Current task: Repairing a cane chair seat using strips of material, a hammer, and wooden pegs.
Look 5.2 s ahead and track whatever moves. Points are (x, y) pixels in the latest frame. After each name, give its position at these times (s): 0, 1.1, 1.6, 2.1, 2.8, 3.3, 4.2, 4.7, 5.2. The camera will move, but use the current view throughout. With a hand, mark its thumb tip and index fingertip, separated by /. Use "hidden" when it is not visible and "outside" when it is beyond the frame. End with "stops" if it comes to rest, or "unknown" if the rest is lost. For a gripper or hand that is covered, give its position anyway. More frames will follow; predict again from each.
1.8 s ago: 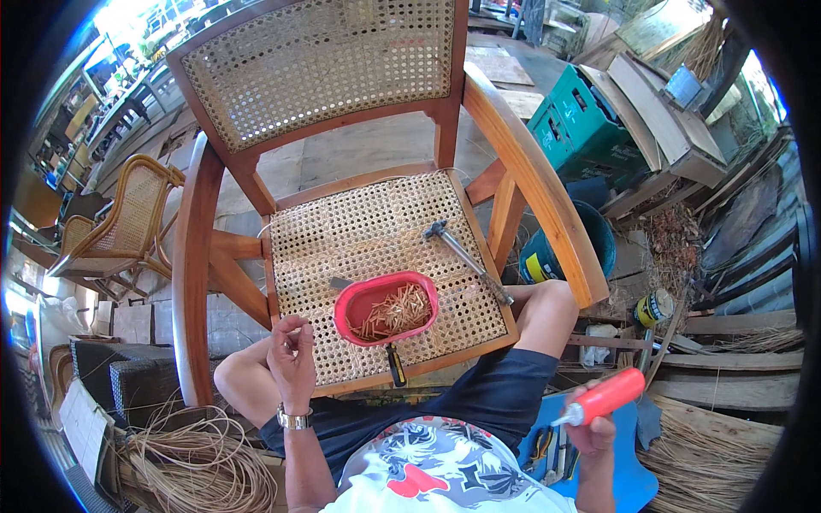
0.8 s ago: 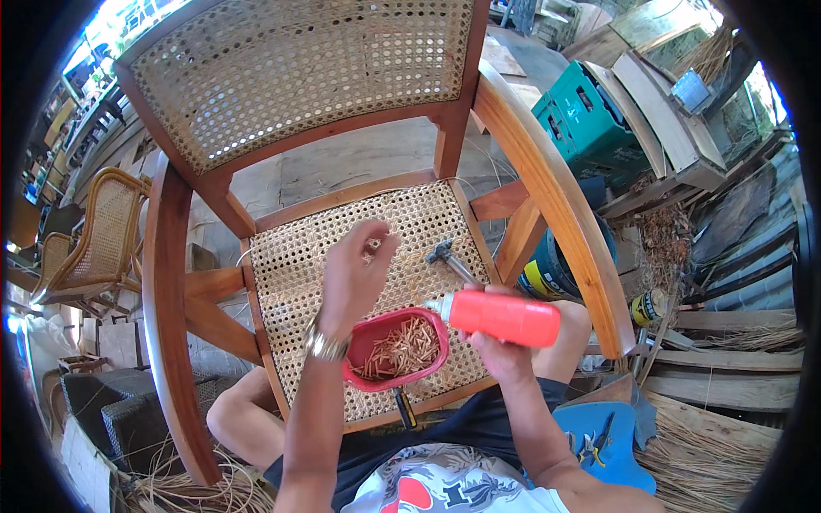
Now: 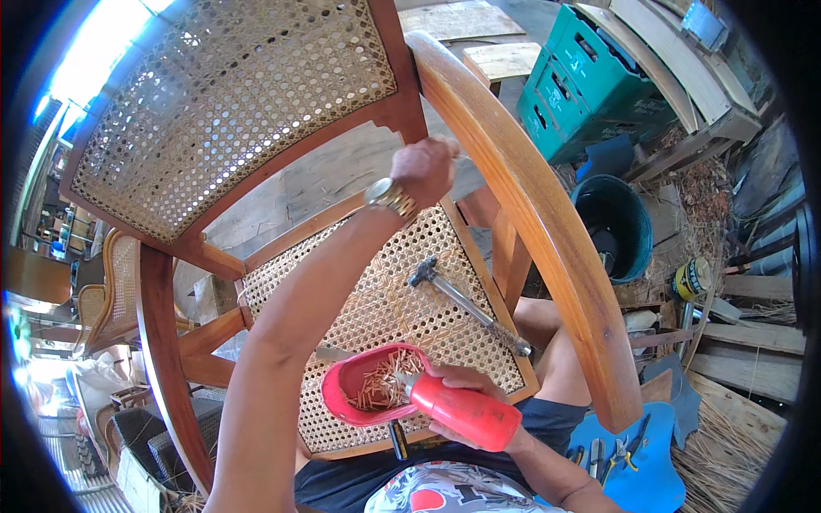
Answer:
red squeeze glue bottle: (462, 410) (472, 145) (464, 162) (469, 157) stops
long thin cane strand: hidden (325, 208) (292, 213) (288, 213) (285, 215) stops
left hand: (448, 161)/(445, 156) (333, 198)/(334, 203) (294, 192)/(295, 193) (290, 189)/(292, 193) unknown
right hand: (430, 429)/(442, 382) (439, 154)/(459, 144) (434, 167)/(456, 160) (444, 160)/(464, 155) (444, 161)/(464, 154) (444, 161)/(465, 154) (443, 161)/(469, 148) stops

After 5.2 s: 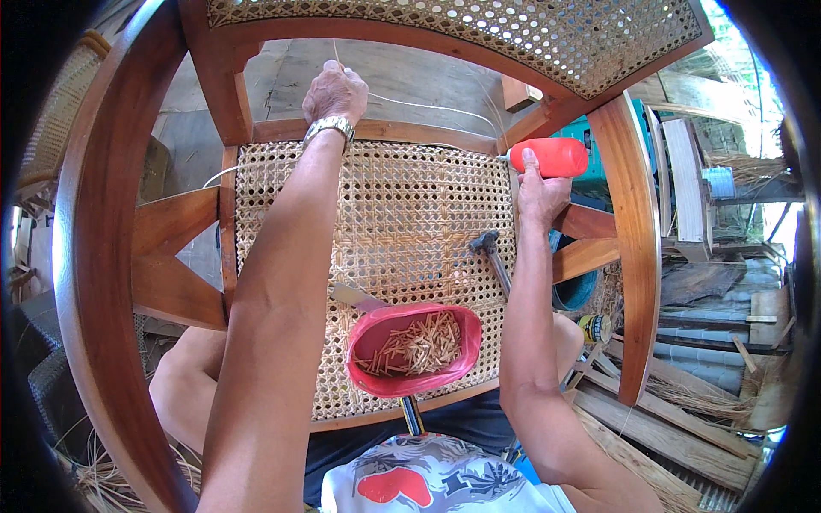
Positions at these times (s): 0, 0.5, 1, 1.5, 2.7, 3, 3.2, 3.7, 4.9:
red squeeze glue bottle: (548, 158) (562, 155) (554, 150) (553, 160) (553, 156) (552, 152) (567, 160) (494, 334) (498, 365)
long thin cane strand: (423, 106) (425, 106) (424, 105) (423, 104) (422, 103) (425, 106) (428, 106) (548, 147) (548, 147)
left hand: (348, 70)/(340, 74) (349, 69)/(342, 74) (349, 69)/(342, 72) (348, 69)/(342, 74) (349, 67)/(342, 73) (350, 68)/(344, 74) (351, 70)/(345, 76) (373, 92)/(340, 87) (308, 78)/(283, 98)
right hand: (526, 152)/(547, 154) (539, 150)/(557, 152) (533, 149)/(552, 151) (534, 153)/(550, 156) (532, 153)/(551, 155) (531, 154)/(557, 151) (545, 155)/(559, 154) (516, 327)/(486, 322) (491, 373)/(492, 379)

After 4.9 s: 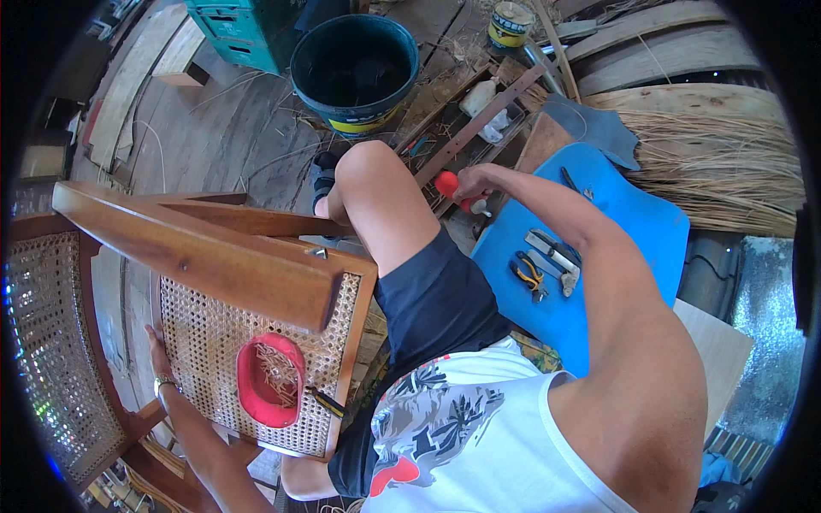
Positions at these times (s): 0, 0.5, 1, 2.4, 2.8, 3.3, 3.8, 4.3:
left hand: (146, 324)/(163, 328) (156, 327)/(166, 326) (162, 305)/(170, 309) (152, 305)/(170, 308) (151, 300)/(169, 305) (143, 271)/(143, 270) (156, 366)/(156, 355) (303, 456)/(299, 450)
right hand: (457, 205)/(469, 202) (433, 200)/(444, 196) (480, 184)/(487, 177) (172, 229)/(163, 212) (157, 212)/(160, 200) (237, 454)/(218, 432) (281, 318)/(272, 307) (273, 350)/(275, 341)

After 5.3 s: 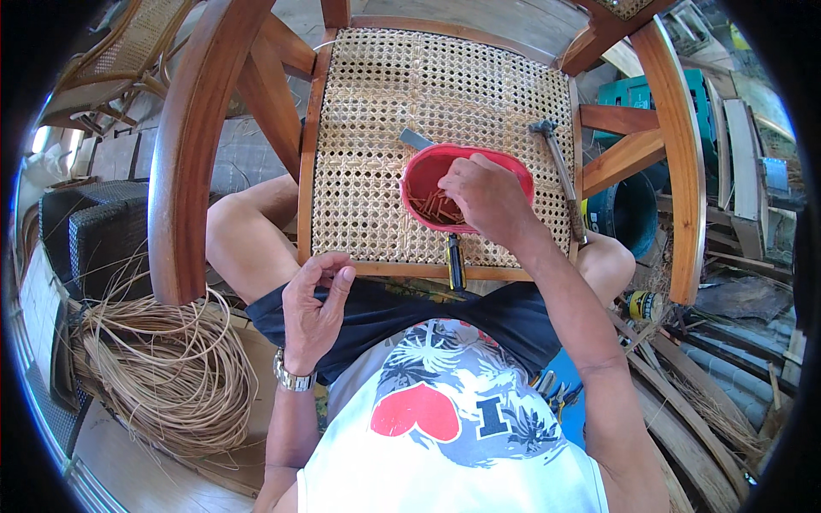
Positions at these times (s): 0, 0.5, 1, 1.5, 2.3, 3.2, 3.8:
small wooden peg: hidden (455, 185) (471, 187) (474, 197) (469, 206) (494, 169) (507, 149)
left hand: (350, 272)/(346, 260) (348, 267)/(345, 256) (380, 218)/(375, 205) (461, 223)/(457, 182) (462, 224)/(465, 192) (455, 232)/(456, 207) (502, 152)/(501, 143)
right hand: (456, 192)/(447, 185) (466, 190)/(459, 185) (479, 181)/(461, 172) (484, 197)/(472, 161) (491, 205)/(471, 164) (467, 221)/(460, 185) (511, 153)/(510, 132)

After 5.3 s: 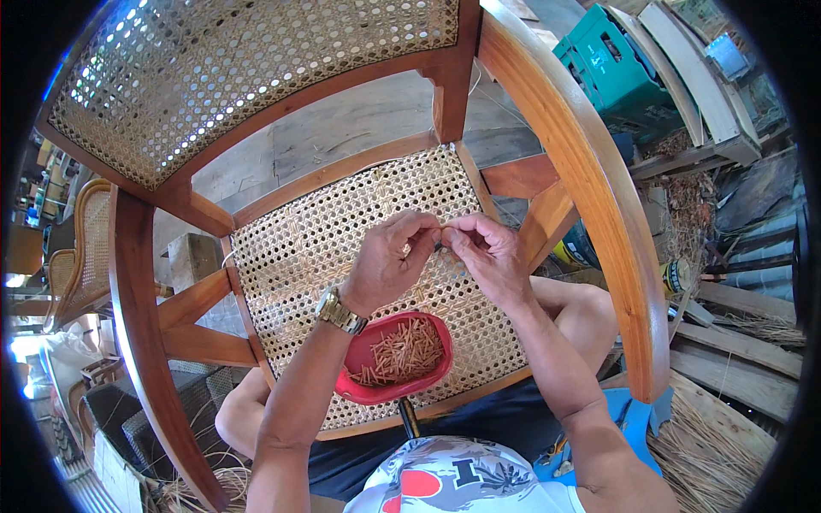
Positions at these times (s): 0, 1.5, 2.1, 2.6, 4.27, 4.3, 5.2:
long thin cane strand: (476, 80) (476, 80) (476, 80) hidden (514, 142) (512, 140) (471, 134)
small wooden peg: (444, 227) (464, 241) (449, 263) (452, 265) (432, 302) (429, 303) (440, 270)
left hand: (433, 236)/(436, 227) (452, 230)/(452, 225) (419, 127)/(413, 117) (439, 149)/(436, 145) (498, 115)/(500, 105) (491, 125)/(492, 116) (416, 149)/(415, 143)
right hand: (447, 235)/(444, 229) (470, 253)/(472, 246) (455, 269)/(454, 265) (457, 274)/(457, 267) (432, 311)/(429, 305) (438, 309)/(434, 302) (444, 279)/(443, 274)

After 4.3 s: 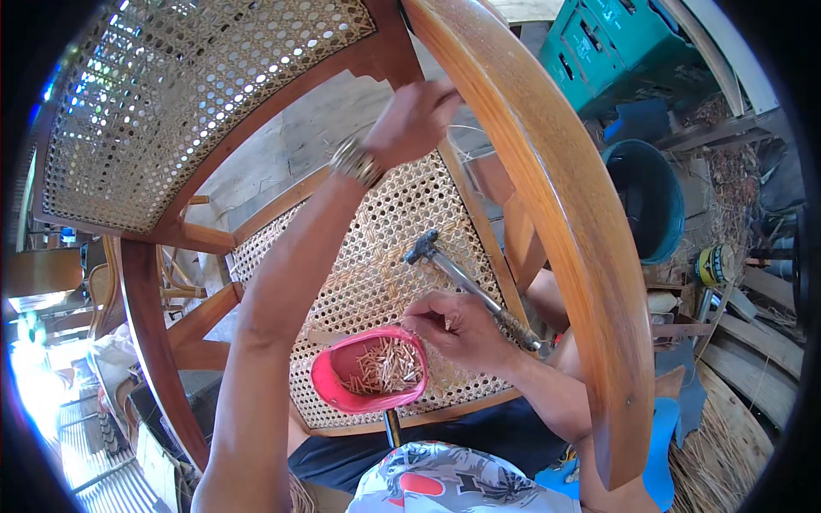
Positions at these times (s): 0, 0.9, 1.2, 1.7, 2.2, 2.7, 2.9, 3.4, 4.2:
long thin cane strand: (467, 126) (434, 120) (423, 126) (346, 131) (425, 132) (339, 139) (337, 139) (339, 133) (342, 131)
small wooden peg: (402, 321) (408, 286) (398, 190) (421, 157) (439, 134) (431, 137) (429, 136) (449, 132) hidden
left hand: (464, 103)/(467, 90) (384, 144)/(385, 136) (407, 141)/(408, 138) (416, 139)/(419, 130) (433, 137)/(433, 129) (436, 134)/(435, 130) (431, 132)/(433, 131) (426, 130)/(429, 131) (421, 127)/(422, 126)
right hand: (410, 327)/(408, 318) (412, 297)/(414, 290) (406, 194)/(412, 193) (449, 127)/(454, 126) (444, 143)/(450, 136) (440, 146)/(444, 142) (434, 140)/(440, 133) (452, 134)/(460, 131) (434, 122)/(435, 121)

